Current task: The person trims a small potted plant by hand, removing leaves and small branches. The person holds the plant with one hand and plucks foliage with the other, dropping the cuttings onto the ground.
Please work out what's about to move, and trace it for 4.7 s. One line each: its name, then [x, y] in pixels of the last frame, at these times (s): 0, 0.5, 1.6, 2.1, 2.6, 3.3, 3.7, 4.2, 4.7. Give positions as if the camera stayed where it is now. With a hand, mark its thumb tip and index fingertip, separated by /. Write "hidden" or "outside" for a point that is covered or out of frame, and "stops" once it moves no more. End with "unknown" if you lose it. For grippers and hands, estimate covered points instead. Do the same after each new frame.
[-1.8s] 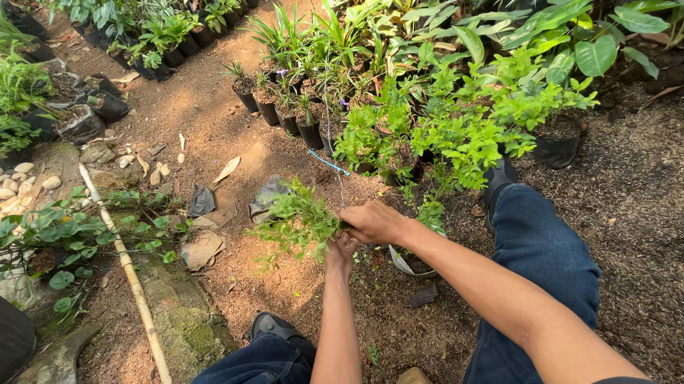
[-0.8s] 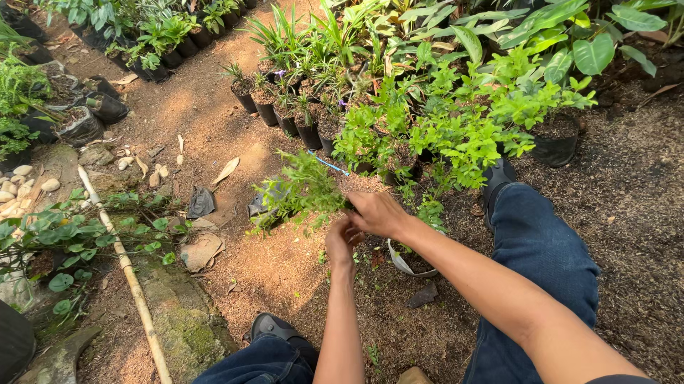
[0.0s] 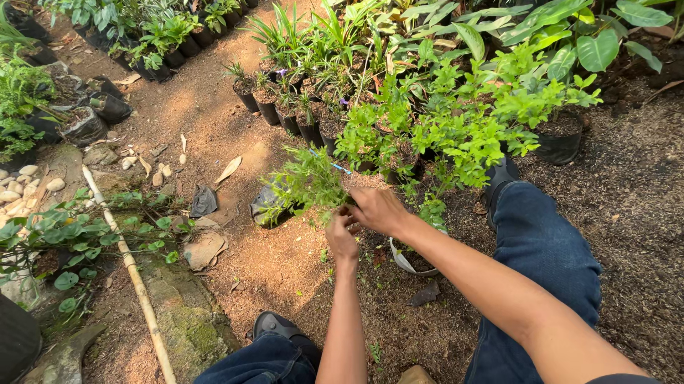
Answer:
left hand: [339, 210]/[352, 203] [341, 205]/[350, 206] [338, 218]/[340, 215] [338, 218]/[343, 214] [338, 214]/[343, 210] [341, 211]/[350, 210] [339, 217]/[347, 217] [340, 215]/[336, 212] [353, 209]/[347, 204]

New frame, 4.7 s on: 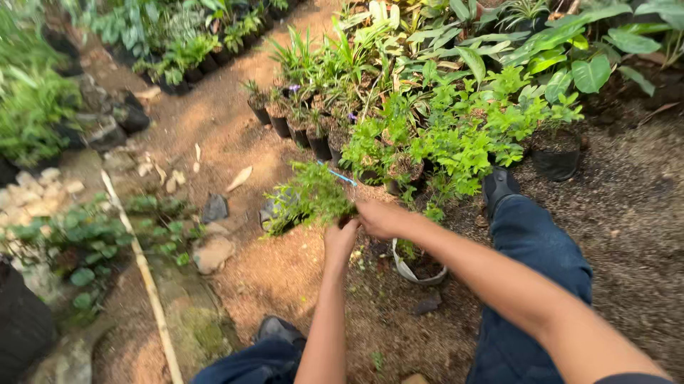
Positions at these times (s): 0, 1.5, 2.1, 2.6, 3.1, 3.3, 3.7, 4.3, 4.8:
left hand: [358, 218]/[352, 214] [356, 200]/[360, 214] [354, 205]/[355, 208] [350, 199]/[346, 208] [345, 200]/[347, 202] [340, 197]/[342, 200] [335, 196]/[354, 213] [343, 200]/[359, 217] [341, 209]/[362, 221]
right hand: [361, 220]/[363, 215] [362, 216]/[360, 205] [362, 222]/[359, 217] [361, 227]/[355, 225] [360, 229]/[352, 220] [359, 229]/[352, 219] [357, 227]/[351, 221] [365, 213]/[360, 229] [350, 210]/[359, 222]

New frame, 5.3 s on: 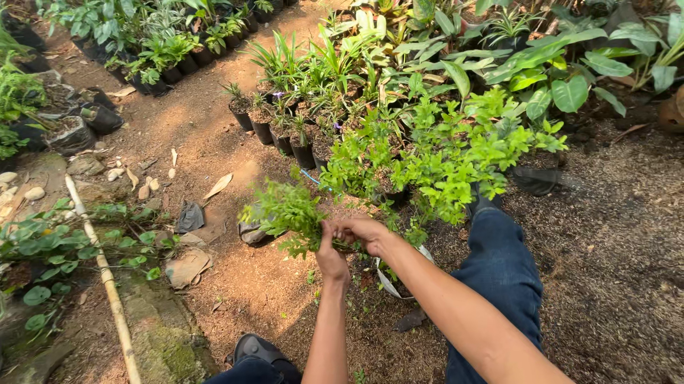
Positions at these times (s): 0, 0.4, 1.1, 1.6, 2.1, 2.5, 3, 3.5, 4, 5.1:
small leafy potted plant: [292, 213] [291, 215] [288, 225] [280, 235] [280, 235] [284, 233] [287, 227] [287, 219] [289, 218] [282, 229]
thin metal wire: [338, 205] [339, 202] [345, 199] [339, 194] [334, 189] [327, 185] [316, 160] [271, 147] [309, 163] [320, 177]
left hand: [320, 221]/[337, 234] [318, 223]/[336, 236] [312, 222]/[333, 233] [301, 226]/[321, 230] [307, 223]/[323, 234] [314, 222]/[329, 237] [340, 227]/[329, 226] [332, 229]/[327, 227] [329, 226]/[327, 230] [324, 230]/[322, 234]
right hand: [337, 227]/[334, 228] [342, 217]/[333, 219] [348, 209]/[344, 202] [339, 207]/[337, 206] [341, 205]/[337, 201] [336, 204]/[331, 199] [341, 197]/[340, 189] [340, 197]/[338, 192] [340, 196]/[335, 191] [337, 217]/[342, 194]

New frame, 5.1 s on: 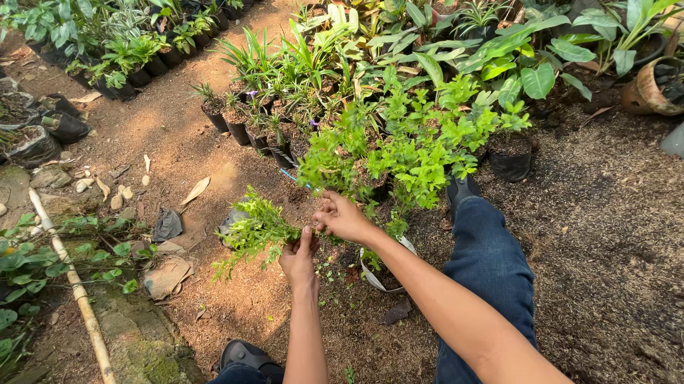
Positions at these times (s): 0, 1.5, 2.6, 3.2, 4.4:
small leafy potted plant: [263, 230] [272, 223] [277, 219] [276, 214] [284, 202]
thin metal wire: [299, 176] [311, 208] [262, 181] [198, 241] [216, 260]
right hand: [318, 216]/[322, 191] [326, 239]/[313, 229] [325, 227]/[326, 220] [319, 241]/[320, 241] [322, 224]/[327, 220]

